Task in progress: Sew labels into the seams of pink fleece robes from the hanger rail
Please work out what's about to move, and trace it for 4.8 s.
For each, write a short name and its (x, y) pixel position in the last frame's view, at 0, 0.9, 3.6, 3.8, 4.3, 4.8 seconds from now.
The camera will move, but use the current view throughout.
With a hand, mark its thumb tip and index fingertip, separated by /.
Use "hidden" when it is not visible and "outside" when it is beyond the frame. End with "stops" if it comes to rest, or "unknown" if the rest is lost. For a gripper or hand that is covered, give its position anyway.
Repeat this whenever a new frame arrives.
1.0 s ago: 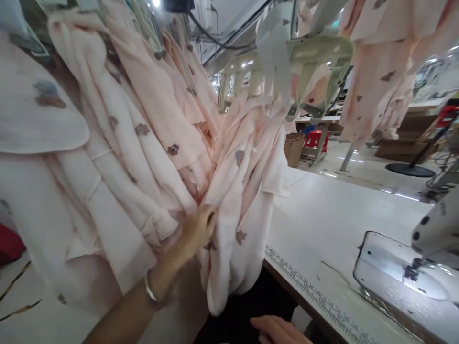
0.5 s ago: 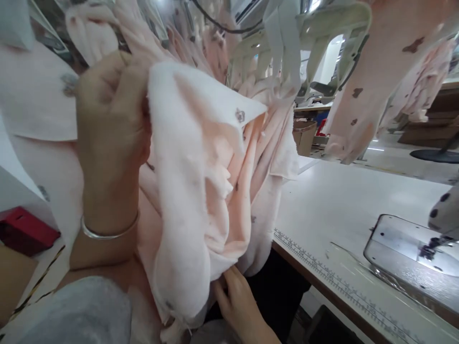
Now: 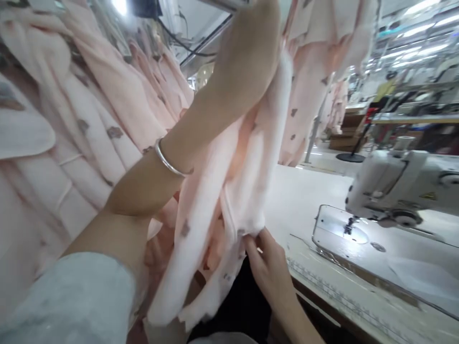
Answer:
pink fleece robe with bear print: (226, 196) (367, 278) (273, 213) (269, 215) (267, 211) (276, 211)
left hand: (296, 58)/(278, 56) outside (338, 269)/(327, 264) (328, 261)/(321, 259) (364, 310)/(359, 292) (376, 296)/(363, 294)
right hand: (251, 242)/(249, 242) outside (405, 337)/(395, 323) (404, 340)/(395, 330) (398, 322)/(404, 326) (394, 311)/(399, 313)

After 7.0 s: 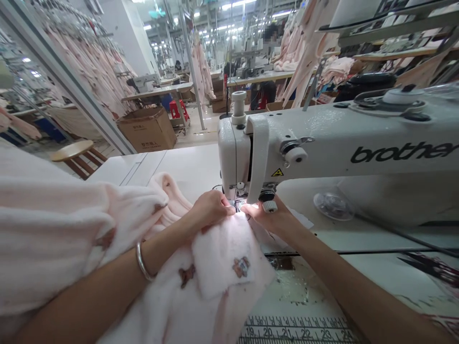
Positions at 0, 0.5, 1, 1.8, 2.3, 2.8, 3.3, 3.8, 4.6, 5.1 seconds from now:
pink fleece robe with bear print: (136, 248) (131, 249) (129, 247) (131, 246) (138, 238) (136, 234) outside hidden (118, 267) (115, 261)

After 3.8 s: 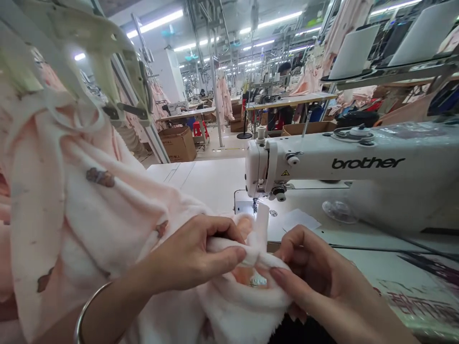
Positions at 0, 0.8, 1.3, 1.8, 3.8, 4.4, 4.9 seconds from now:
pink fleece robe with bear print: (133, 239) (193, 219) (189, 214) (199, 213) (208, 194) (198, 205) (190, 206)
left hand: (242, 252)/(240, 261) (234, 225)/(240, 216) (267, 220)/(260, 220) (268, 227)/(264, 225) unknown
right hand: (273, 262)/(282, 272) (279, 238)/(281, 243) (274, 216)/(274, 219) (280, 263)/(286, 278) (282, 225)/(266, 215) (262, 230)/(254, 222) (262, 228)/(255, 217)

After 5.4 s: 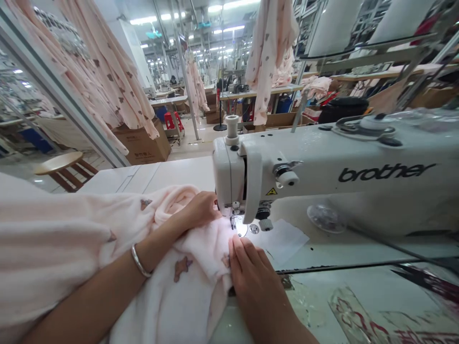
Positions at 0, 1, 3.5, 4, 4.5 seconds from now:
pink fleece robe with bear print: (129, 253) (121, 270) hidden hidden hidden

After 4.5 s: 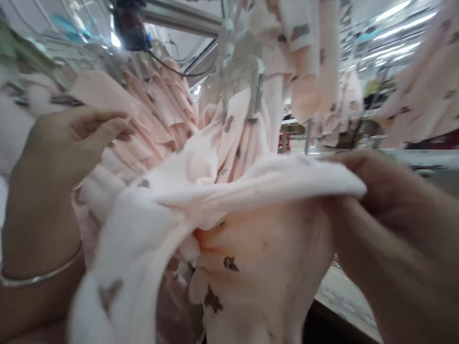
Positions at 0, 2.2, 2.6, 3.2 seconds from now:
pink fleece robe with bear print: (229, 225) (270, 208) (266, 214) (265, 213)
left hand: (153, 129)/(161, 121) (318, 248)/(308, 249) (323, 255)/(314, 251) (371, 293)/(369, 281)

